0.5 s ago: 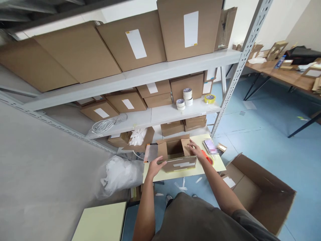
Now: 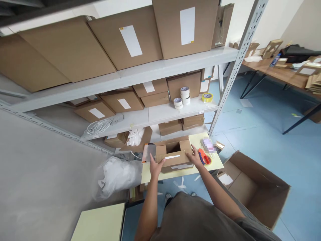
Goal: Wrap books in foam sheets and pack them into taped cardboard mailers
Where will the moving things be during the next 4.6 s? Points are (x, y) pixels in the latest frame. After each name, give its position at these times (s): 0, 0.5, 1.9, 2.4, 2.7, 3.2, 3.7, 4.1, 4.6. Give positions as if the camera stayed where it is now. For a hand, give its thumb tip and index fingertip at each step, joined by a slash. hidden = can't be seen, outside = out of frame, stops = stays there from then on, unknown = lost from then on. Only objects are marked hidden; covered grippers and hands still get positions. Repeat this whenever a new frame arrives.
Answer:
small cardboard box with white labels: (174, 155) (173, 157) (176, 163) (172, 165) (172, 163) (176, 161) (180, 160) (184, 156) (180, 163)
orange and blue tape dispenser: (204, 157) (204, 157) (204, 157) (204, 157) (204, 157) (201, 154) (202, 157) (207, 157) (191, 149)
left hand: (164, 159)/(150, 154) (160, 150)/(160, 149) (164, 158)/(161, 155) (164, 159)/(162, 157) (163, 157)/(160, 152) (164, 155)/(159, 154) (166, 156)/(161, 155) (170, 150)/(166, 149) (168, 156)/(163, 154)

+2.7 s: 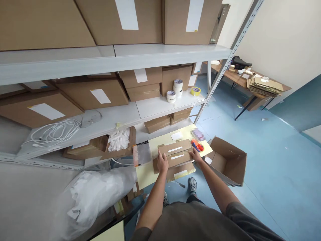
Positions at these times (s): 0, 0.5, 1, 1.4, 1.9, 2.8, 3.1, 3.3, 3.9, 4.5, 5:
small cardboard box with white labels: (177, 157) (178, 155) (180, 153) (184, 148) (183, 155) (186, 155) stops
orange and blue tape dispenser: (197, 145) (195, 144) (193, 146) (198, 145) (188, 141) (182, 148) (182, 147) (182, 148) (188, 146) (186, 148) (185, 147)
left hand: (164, 154)/(158, 150) (164, 152)/(157, 152) (166, 153)/(159, 153) (169, 146)/(163, 145) (168, 152)/(162, 151) (176, 138)/(175, 140) (179, 140)/(178, 141) (177, 140)/(177, 142) (163, 151)/(164, 151) (167, 156)/(168, 157) (167, 152)/(167, 154)

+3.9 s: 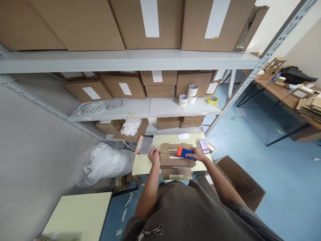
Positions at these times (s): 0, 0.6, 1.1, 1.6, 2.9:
orange and blue tape dispenser: (185, 153) (183, 154) (183, 153) (196, 153) (201, 160)
left hand: (157, 148)/(159, 149) (160, 155)/(161, 157) (162, 152)/(162, 153) stops
right hand: (186, 155)/(191, 156) (184, 155)/(188, 155) (184, 155)/(188, 154) (196, 155)/(200, 154) (200, 161)/(202, 163)

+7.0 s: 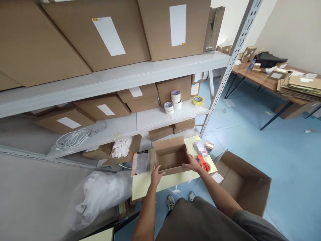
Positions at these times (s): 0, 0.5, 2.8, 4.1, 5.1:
small cardboard box with white labels: (171, 156) (174, 158) (177, 164) (177, 164) (176, 158)
book wrapped in foam sheet: (140, 163) (140, 163) (154, 163) (174, 152) (170, 155)
left hand: (165, 172)/(162, 165) (167, 173)/(165, 173) (132, 174)/(132, 171) (178, 165)/(178, 168) (171, 172)/(167, 164)
right hand: (184, 164)/(186, 151) (182, 151)/(180, 143) (143, 168)/(144, 166) (178, 147)/(173, 143) (198, 157)/(201, 150)

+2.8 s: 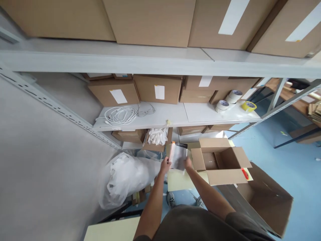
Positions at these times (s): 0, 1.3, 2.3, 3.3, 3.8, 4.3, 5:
small cardboard box with white labels: (220, 161) (220, 161) (218, 157) (203, 159) (203, 154) (199, 155) (198, 157)
book wrapped in foam sheet: (178, 157) (197, 149) (190, 152) (190, 152) (190, 152) (190, 152) hidden
left hand: (170, 163)/(170, 160) (229, 165)/(226, 168) (220, 170)/(212, 162) (203, 186)/(198, 168) (194, 160)/(188, 151) unknown
right hand: (183, 160)/(182, 158) (228, 147)/(221, 142) (245, 161)/(245, 155) (216, 167)/(213, 160) (221, 163)/(221, 157) (217, 164)/(218, 159) (237, 163)/(238, 157)

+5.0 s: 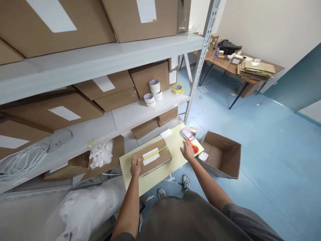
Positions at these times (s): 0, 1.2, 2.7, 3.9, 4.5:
small cardboard box with white labels: (152, 157) (166, 155) (156, 162) (160, 160) (162, 159)
orange and blue tape dispenser: (193, 148) (179, 144) (160, 156) (165, 152) (165, 153)
left hand: (139, 158)/(135, 159) (151, 157)/(146, 157) (146, 153)/(150, 153) (143, 164)/(142, 166) (147, 160)/(147, 163)
right hand: (181, 148)/(182, 141) (181, 152)/(182, 151) (159, 159)/(165, 157) (166, 154)/(169, 151) (165, 153)/(169, 151)

